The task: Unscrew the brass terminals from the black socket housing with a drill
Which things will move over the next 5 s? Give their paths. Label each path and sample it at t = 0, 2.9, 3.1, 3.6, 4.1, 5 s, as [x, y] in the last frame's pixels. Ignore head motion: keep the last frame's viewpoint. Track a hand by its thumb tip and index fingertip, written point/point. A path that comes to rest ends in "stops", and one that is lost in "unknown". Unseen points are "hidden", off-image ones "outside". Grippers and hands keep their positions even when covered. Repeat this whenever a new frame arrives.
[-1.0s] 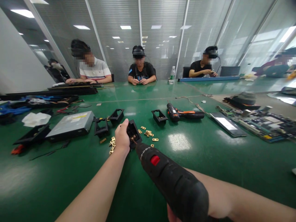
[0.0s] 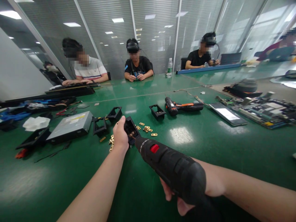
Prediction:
black cordless drill with red switch: hidden [169, 164] [169, 165] [168, 169] [166, 175] [175, 155]

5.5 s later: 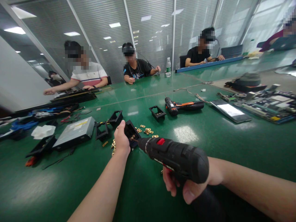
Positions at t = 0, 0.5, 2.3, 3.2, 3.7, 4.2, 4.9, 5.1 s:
black cordless drill with red switch: [176, 158] [174, 161] [174, 162] [173, 162] [169, 162] [171, 163] [177, 167] [178, 166]
right hand: outside/[168, 190] outside/[168, 190] outside/[165, 191] outside/[169, 192] outside/[169, 192] outside/[171, 195] outside/[176, 194] outside/[177, 194]

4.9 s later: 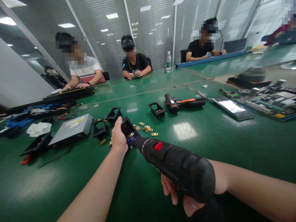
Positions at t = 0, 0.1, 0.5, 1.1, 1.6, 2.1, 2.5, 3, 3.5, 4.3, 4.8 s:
right hand: outside/[176, 196] outside/[177, 196] outside/[175, 195] outside/[173, 196] outside/[169, 194] outside/[169, 193] outside/[171, 194] outside/[170, 195] outside/[171, 195] outside/[168, 193] outside/[175, 194]

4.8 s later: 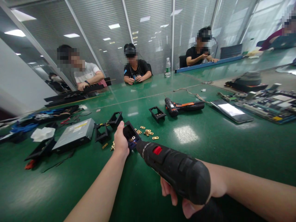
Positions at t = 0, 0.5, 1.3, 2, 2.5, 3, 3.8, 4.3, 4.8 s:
right hand: outside/[176, 197] outside/[176, 196] outside/[172, 195] outside/[177, 197] outside/[176, 197] outside/[173, 197] outside/[173, 198] outside/[171, 200] outside/[174, 201]

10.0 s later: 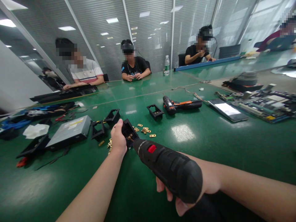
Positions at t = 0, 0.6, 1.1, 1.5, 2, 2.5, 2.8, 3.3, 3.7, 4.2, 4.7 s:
right hand: outside/[170, 196] outside/[170, 197] outside/[171, 195] outside/[169, 196] outside/[171, 196] outside/[169, 198] outside/[169, 196] outside/[170, 197] outside/[173, 194] outside/[160, 198] outside/[171, 203]

